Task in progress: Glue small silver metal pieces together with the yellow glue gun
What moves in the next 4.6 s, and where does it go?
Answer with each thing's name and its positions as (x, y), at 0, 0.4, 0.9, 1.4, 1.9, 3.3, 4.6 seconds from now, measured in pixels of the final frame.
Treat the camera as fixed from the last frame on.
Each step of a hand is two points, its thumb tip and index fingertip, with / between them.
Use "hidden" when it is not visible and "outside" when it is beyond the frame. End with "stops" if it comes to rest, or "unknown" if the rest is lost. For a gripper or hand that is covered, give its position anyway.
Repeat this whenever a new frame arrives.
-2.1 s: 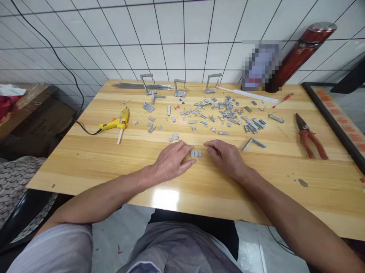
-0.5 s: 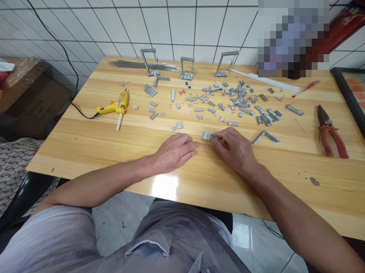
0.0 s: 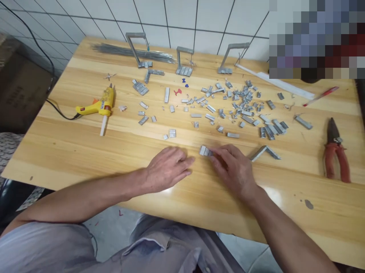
row of three silver metal pieces: (206, 152) (195, 159) (191, 158) (192, 157) (192, 159) (190, 156) (197, 157)
left hand: (190, 170)/(193, 161) (188, 164)/(185, 166) (188, 162)/(192, 153) (188, 160)/(192, 154) (189, 160)/(193, 155) (167, 144)/(176, 139) (193, 156)/(198, 146)
right hand: (213, 157)/(208, 150) (202, 162)/(198, 156) (199, 159)/(197, 157) (199, 158)/(195, 156) (199, 158)/(195, 155) (215, 160)/(205, 163) (201, 160)/(198, 157)

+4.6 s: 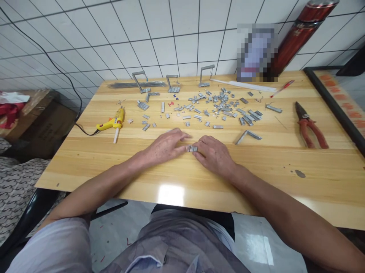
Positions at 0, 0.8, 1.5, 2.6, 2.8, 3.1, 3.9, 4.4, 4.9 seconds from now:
silver metal strip: (218, 127) (219, 124) (179, 135) (203, 139) (218, 127) (223, 128) stops
small square silver metal piece: (207, 124) (207, 124) (207, 124) (207, 124) (207, 124) (207, 124) (206, 123) (195, 151) (196, 151)
left hand: (187, 146)/(191, 139) (212, 125)/(213, 126) (174, 137)/(174, 140) (183, 156)/(183, 150) (182, 155)/(182, 151) (178, 154)/(179, 151) (180, 157)/(179, 155) stops
right hand: (196, 151)/(193, 149) (197, 152)/(194, 151) (192, 152)/(189, 150) (206, 139)/(203, 140) (221, 126)/(218, 128) (221, 129)/(221, 127) (207, 122)/(205, 120) (199, 153)/(194, 149) (198, 152)/(195, 150)

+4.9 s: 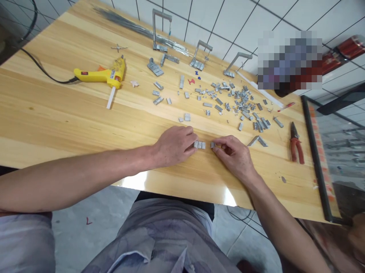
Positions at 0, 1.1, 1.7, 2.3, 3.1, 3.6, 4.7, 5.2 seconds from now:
small square silver metal piece: (213, 145) (207, 145) (207, 145) (207, 144) (221, 136) (220, 136) (228, 132) (219, 130)
yellow glue gun: (116, 74) (116, 74) (116, 74) (116, 74) (116, 74) (116, 74) (176, 95) (181, 129)
left hand: (193, 147)/(190, 144) (196, 147)/(196, 142) (195, 147)/(197, 141) (195, 147)/(198, 141) (195, 145)/(197, 137) (195, 130)/(191, 133) (165, 104)/(172, 93) (176, 130)/(180, 126)
right hand: (214, 146)/(211, 143) (212, 146)/(207, 143) (212, 147)/(208, 141) (210, 147)/(206, 141) (221, 139)/(217, 134) (221, 140)/(217, 133) (228, 137)/(223, 128) (220, 133)/(214, 125)

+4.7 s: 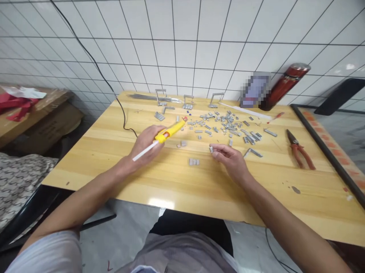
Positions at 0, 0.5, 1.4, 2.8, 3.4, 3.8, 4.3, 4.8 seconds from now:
small square silver metal piece: (212, 149) (202, 149) (205, 151) stops
yellow glue gun: (169, 132) (177, 153) (176, 158) (177, 160) stops
left hand: (162, 139)/(166, 132) (173, 154)/(176, 151) (176, 159)/(178, 156) (176, 161)/(178, 159) (177, 161)/(179, 158) stops
right hand: (212, 153)/(209, 147) (203, 151)/(200, 146) (205, 152)/(201, 148) (206, 153)/(204, 149) (203, 154)/(203, 151) (206, 155)/(204, 151) stops

